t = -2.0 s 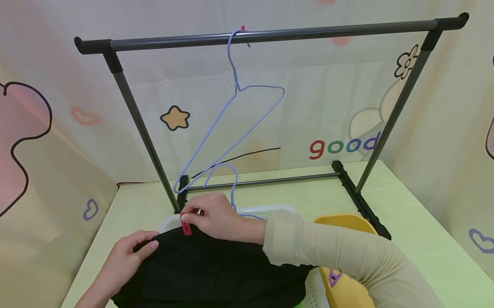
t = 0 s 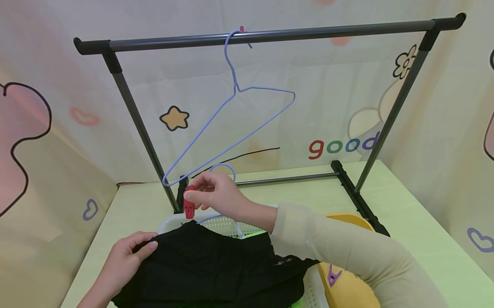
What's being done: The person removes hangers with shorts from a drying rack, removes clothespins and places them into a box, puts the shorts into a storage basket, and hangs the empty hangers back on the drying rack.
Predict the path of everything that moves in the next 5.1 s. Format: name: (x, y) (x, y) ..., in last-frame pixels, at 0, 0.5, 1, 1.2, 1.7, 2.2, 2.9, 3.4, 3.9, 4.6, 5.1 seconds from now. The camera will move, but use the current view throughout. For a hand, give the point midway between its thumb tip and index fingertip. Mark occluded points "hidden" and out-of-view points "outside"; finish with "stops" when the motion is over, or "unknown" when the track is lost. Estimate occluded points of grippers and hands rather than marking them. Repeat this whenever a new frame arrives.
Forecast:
red clothespin: (190, 204) (207, 202) (235, 195) (247, 193) (273, 196) (292, 199) (312, 211) (321, 226) (328, 244) (340, 262) (347, 266)
right hand: (194, 191) (211, 189) (236, 180) (248, 180) (271, 182) (288, 184) (306, 198) (314, 212) (320, 229) (330, 245) (335, 249)

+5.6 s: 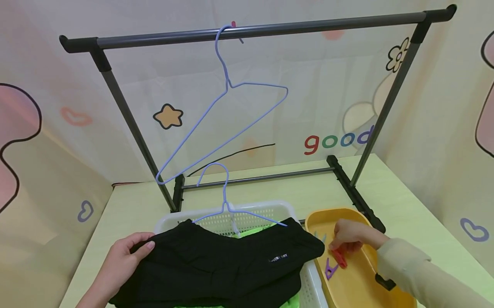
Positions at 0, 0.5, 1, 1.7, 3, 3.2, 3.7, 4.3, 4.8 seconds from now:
left hand: (166, 233) (166, 233) (166, 234) (165, 234) (164, 235) (164, 235) (175, 232) (192, 227) (205, 221)
right hand: (331, 241) (326, 240) (326, 235) (318, 215) (292, 220) (291, 223) (290, 226) stops

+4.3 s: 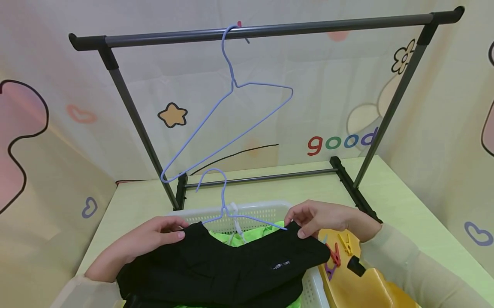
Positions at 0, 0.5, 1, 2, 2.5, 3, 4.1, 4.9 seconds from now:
black shorts: (222, 271) (224, 268) (226, 267) (211, 257) (210, 256) (211, 255) (216, 260) (219, 261)
blue wire hanger: (225, 221) (222, 221) (222, 221) (207, 214) (207, 211) (196, 205) (219, 212) (229, 215)
left hand: (195, 225) (208, 219) (207, 220) (189, 209) (189, 207) (179, 204) (202, 214) (210, 213)
right hand: (292, 227) (291, 226) (292, 228) (306, 236) (291, 220) (305, 228) (289, 195) (269, 196)

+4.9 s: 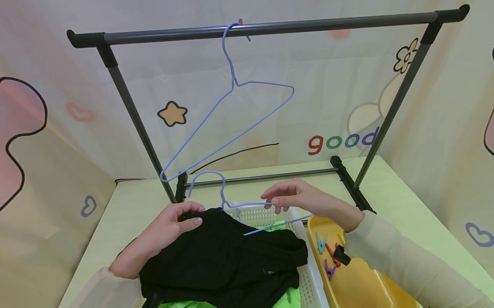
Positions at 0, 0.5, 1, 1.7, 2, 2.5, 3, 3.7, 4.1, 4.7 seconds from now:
black shorts: (219, 261) (220, 262) (220, 262) (218, 261) (217, 260) (215, 260) (212, 260) stops
blue wire hanger: (229, 215) (233, 215) (249, 211) (273, 206) (282, 202) (300, 192) (318, 170) (350, 137) (365, 122) (385, 96)
left hand: (210, 213) (211, 213) (206, 213) (201, 215) (199, 214) (191, 217) (186, 222) (173, 229) (161, 229) (151, 231)
right hand: (269, 196) (274, 198) (289, 195) (313, 190) (322, 187) (341, 179) (361, 163) (391, 134) (410, 119) (430, 97)

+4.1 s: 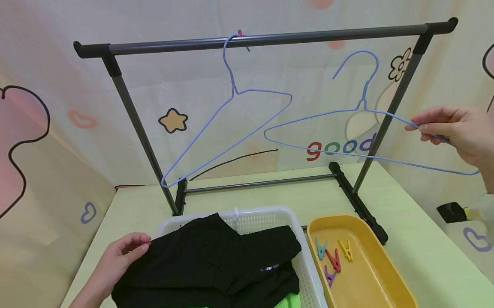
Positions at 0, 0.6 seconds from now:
blue wire hanger: (361, 127) (380, 103)
left hand: (161, 234) (151, 236)
right hand: (404, 125) (423, 104)

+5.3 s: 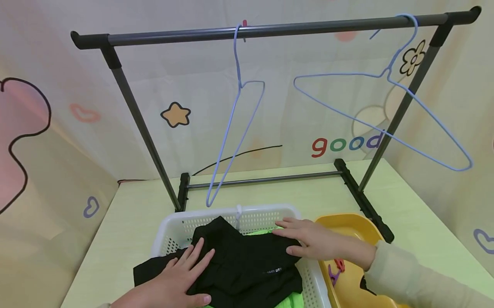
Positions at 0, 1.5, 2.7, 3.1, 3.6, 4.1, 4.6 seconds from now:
black shorts: (228, 265) (226, 276) (233, 269) stops
white basket handle: (239, 216) (239, 216) (239, 216) (238, 216) (245, 215) (249, 222) (251, 248)
left hand: (218, 262) (222, 294) (201, 258) (189, 254) (194, 260) (202, 268) (208, 276)
right hand: (280, 235) (280, 262) (248, 202) (244, 207) (254, 203) (258, 215) (267, 245)

